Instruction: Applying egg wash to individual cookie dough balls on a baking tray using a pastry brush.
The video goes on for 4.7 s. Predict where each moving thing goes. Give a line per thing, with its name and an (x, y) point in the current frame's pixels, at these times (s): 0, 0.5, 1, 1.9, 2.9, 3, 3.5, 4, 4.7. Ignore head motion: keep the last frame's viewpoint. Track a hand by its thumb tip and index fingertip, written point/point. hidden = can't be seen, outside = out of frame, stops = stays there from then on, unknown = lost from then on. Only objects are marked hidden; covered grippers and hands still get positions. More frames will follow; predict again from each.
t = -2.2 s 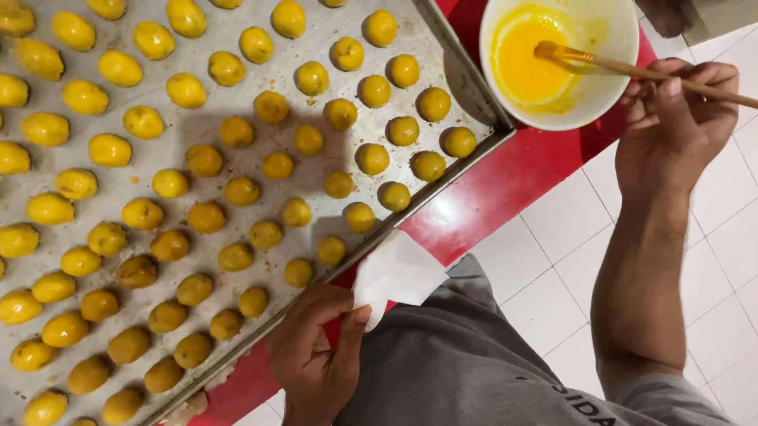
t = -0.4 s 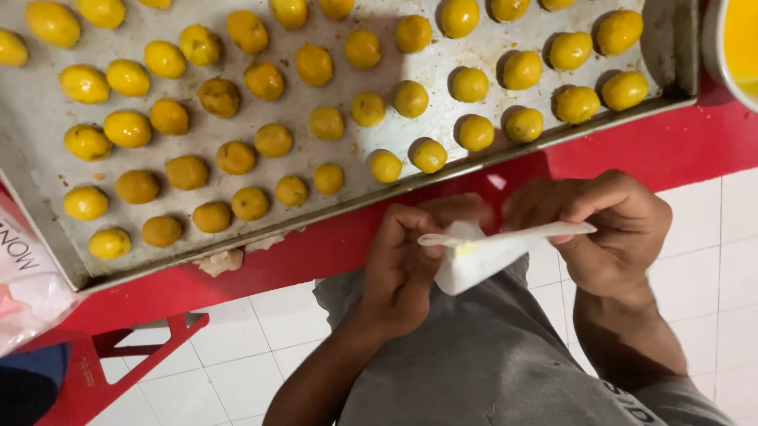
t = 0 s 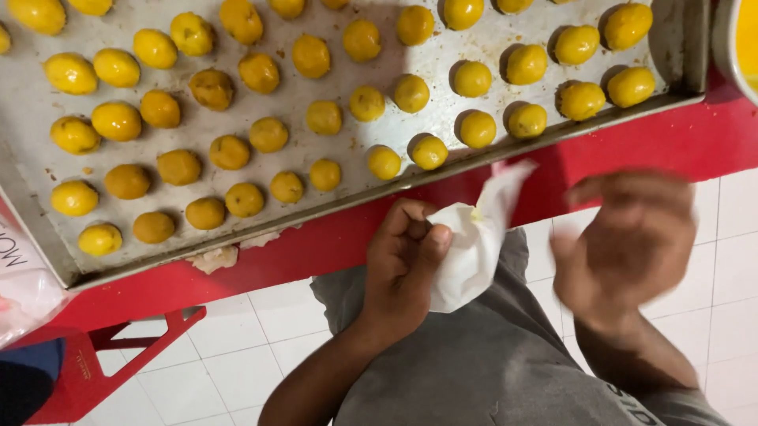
white tissue sheet: (470, 246) (497, 287) (495, 266) outside (521, 245) (457, 247) (534, 183) (264, 367) (411, 299)
left hand: (448, 236)/(442, 238) (488, 270)/(520, 231) (480, 284)/(523, 231) (400, 263)/(400, 218) (344, 314)/(350, 268) (337, 347)/(341, 294) (170, 414)/(181, 368) outside/(209, 405) (381, 295)/(372, 292)
right hand: (542, 225)/(583, 206) (532, 229)/(521, 215) (536, 231)/(530, 218) outside (453, 236)/(446, 201) (372, 266)/(358, 234) (551, 241)/(518, 223) (306, 348)/(283, 362) (408, 280)/(408, 260)

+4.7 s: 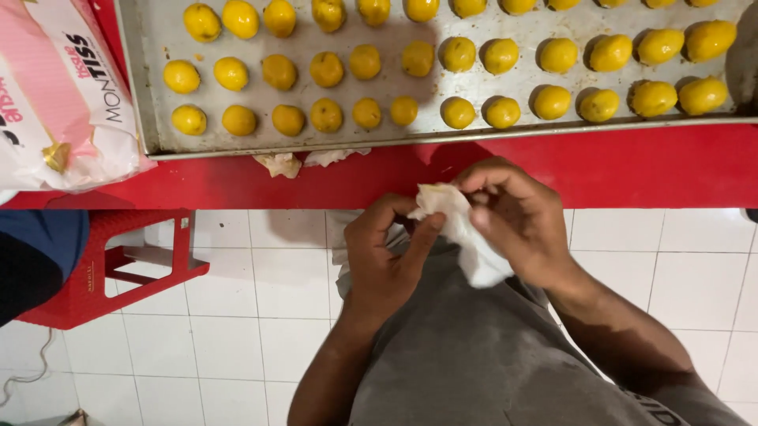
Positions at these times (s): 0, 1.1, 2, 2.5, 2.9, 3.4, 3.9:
white tissue sheet: (462, 231) (450, 226) (468, 217) (469, 194) (516, 171) (543, 184) (508, 273)
left hand: (439, 215)/(428, 215) (446, 184)/(455, 167) (457, 187)/(456, 162) (450, 207)/(465, 188) (447, 219)/(456, 155) (441, 218)/(474, 162) (396, 201)/(501, 172)
right hand: (461, 216)/(464, 199) (479, 222)/(484, 207) (483, 181)/(491, 176) (458, 184)/(461, 177) (522, 158)/(534, 144) (558, 175)/(542, 163) (551, 179)/(521, 174)

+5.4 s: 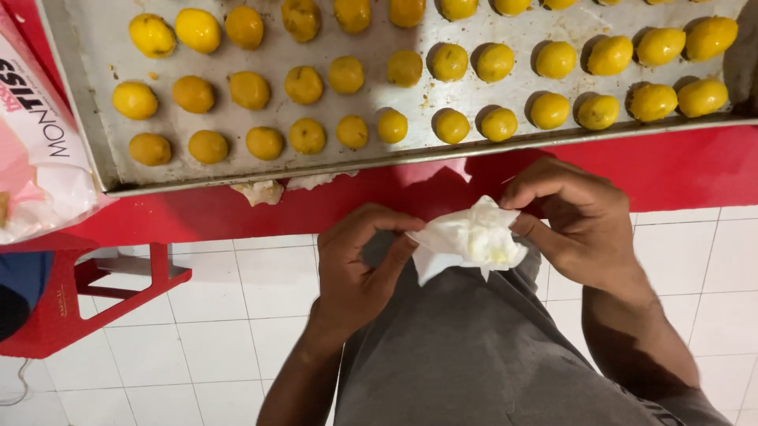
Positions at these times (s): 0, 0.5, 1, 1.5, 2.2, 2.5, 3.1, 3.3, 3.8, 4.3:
white tissue sheet: (468, 240) (520, 252) (591, 290) (525, 247) (487, 200) (487, 210) (466, 195) (457, 198) (480, 202) (475, 196)
left hand: (416, 234)/(422, 227) (471, 251)/(473, 234) (534, 264)/(525, 231) (522, 256)/(503, 196) (455, 227)/(431, 195) (462, 215)/(446, 188) (398, 179)/(394, 173) (392, 181)/(393, 181) (413, 192)/(409, 188) (378, 193)/(394, 210)
right hand: (505, 214)/(511, 205) (539, 256)/(533, 225) (607, 301)/(599, 284) (527, 250)/(533, 205) (539, 165)/(527, 148) (482, 211)/(499, 154) (565, 150)/(550, 186) (548, 186)/(540, 186) (566, 143)/(529, 156) (533, 190)/(534, 133)

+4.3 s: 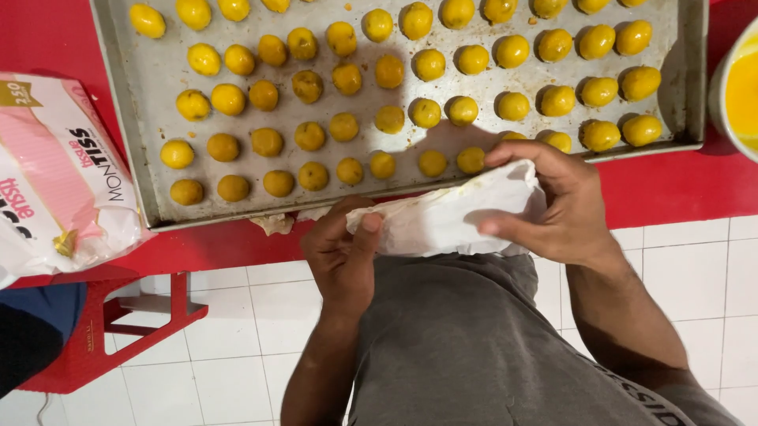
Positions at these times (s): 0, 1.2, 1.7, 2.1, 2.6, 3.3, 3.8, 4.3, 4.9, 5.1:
white tissue sheet: (448, 218) (460, 222) (449, 201) (408, 207) (418, 218) (462, 227) hidden hidden (473, 227) (465, 223)
left hand: (367, 217)/(383, 232) (441, 228)/(434, 216) (438, 227)/(442, 217) (350, 210)/(364, 210) (303, 229)/(332, 204) (375, 213)/(374, 212) (394, 222)/(392, 211) (389, 223)/(396, 182) (394, 214)/(396, 210) (403, 214)/(398, 201)
right hand: (495, 211)/(495, 166) (462, 227)/(486, 222) (449, 245)/(446, 220) (470, 284)/(469, 283) (502, 227)/(502, 224) (542, 204)/(540, 198) unknown

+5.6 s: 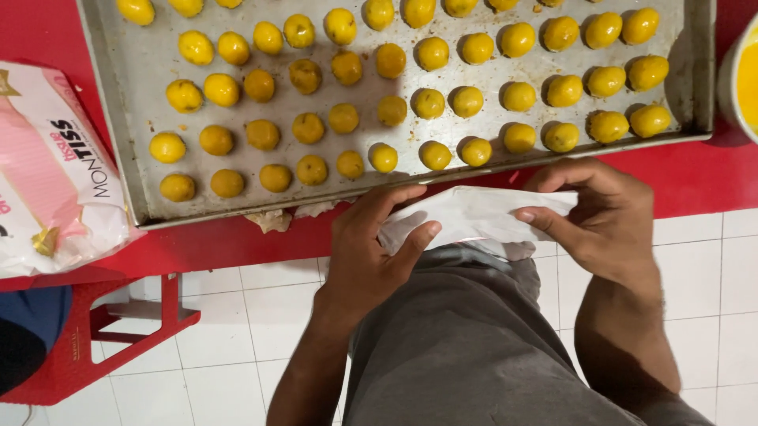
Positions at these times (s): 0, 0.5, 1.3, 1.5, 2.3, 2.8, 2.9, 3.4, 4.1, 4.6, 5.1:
white tissue sheet: (474, 217) (452, 223) (449, 223) (447, 229) (469, 227) (468, 241) (465, 245) (466, 247) (471, 228) (486, 203) (464, 198)
metal baking tray: (403, 83) (403, 83) (403, 83) (403, 83) (403, 83) (403, 83) (403, 83) (403, 83) (403, 83) (403, 83) (402, 101)
left hand: (435, 225)/(424, 193) (435, 211)/(434, 202) (416, 210)/(436, 201) (426, 217)/(435, 197) (446, 232)/(429, 227) (432, 234)/(424, 237) (430, 237)/(421, 240) (426, 239)/(423, 243) (432, 224)/(426, 220) (399, 183)/(410, 179) (398, 177)/(414, 180)
right hand: (519, 215)/(544, 188) (484, 239)/(501, 225) (468, 226)/(484, 195) (471, 232)/(475, 207) (478, 229)/(487, 191) (489, 231)/(492, 230) (492, 235)/(497, 238) (494, 231)/(497, 236) (492, 218)/(491, 200) (492, 211)/(507, 210) (449, 244)/(464, 205)

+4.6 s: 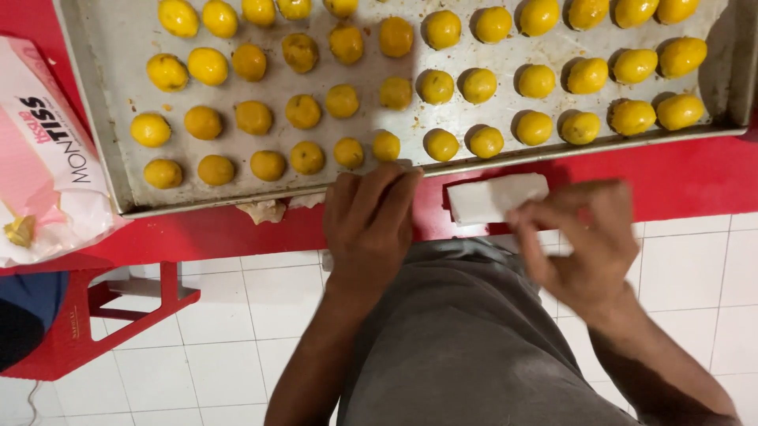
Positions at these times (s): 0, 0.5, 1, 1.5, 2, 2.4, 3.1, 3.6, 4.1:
white tissue sheet: (495, 198) (471, 193) (453, 186) (450, 185) (452, 185) (453, 184) (491, 177) hidden hidden
metal baking tray: (403, 77) (406, 81) (405, 77) (401, 78) (395, 77) (395, 85) (387, 74) (376, 34) (376, 34)
left hand: (401, 176)/(413, 171) (400, 169)/(417, 172) (385, 169)/(416, 171) (390, 165)/(420, 169) (388, 166)/(421, 171) (388, 165)/(422, 169) (452, 173)/(465, 163) (636, 95)/(663, 74) (679, 42)/(700, 19)
right hand: (501, 207)/(518, 206) (452, 241)/(470, 200) (437, 239)/(457, 181) (434, 238)/(458, 180) (441, 242)/(464, 178) (445, 239)/(470, 177) (646, 196)/(654, 199) outside outside

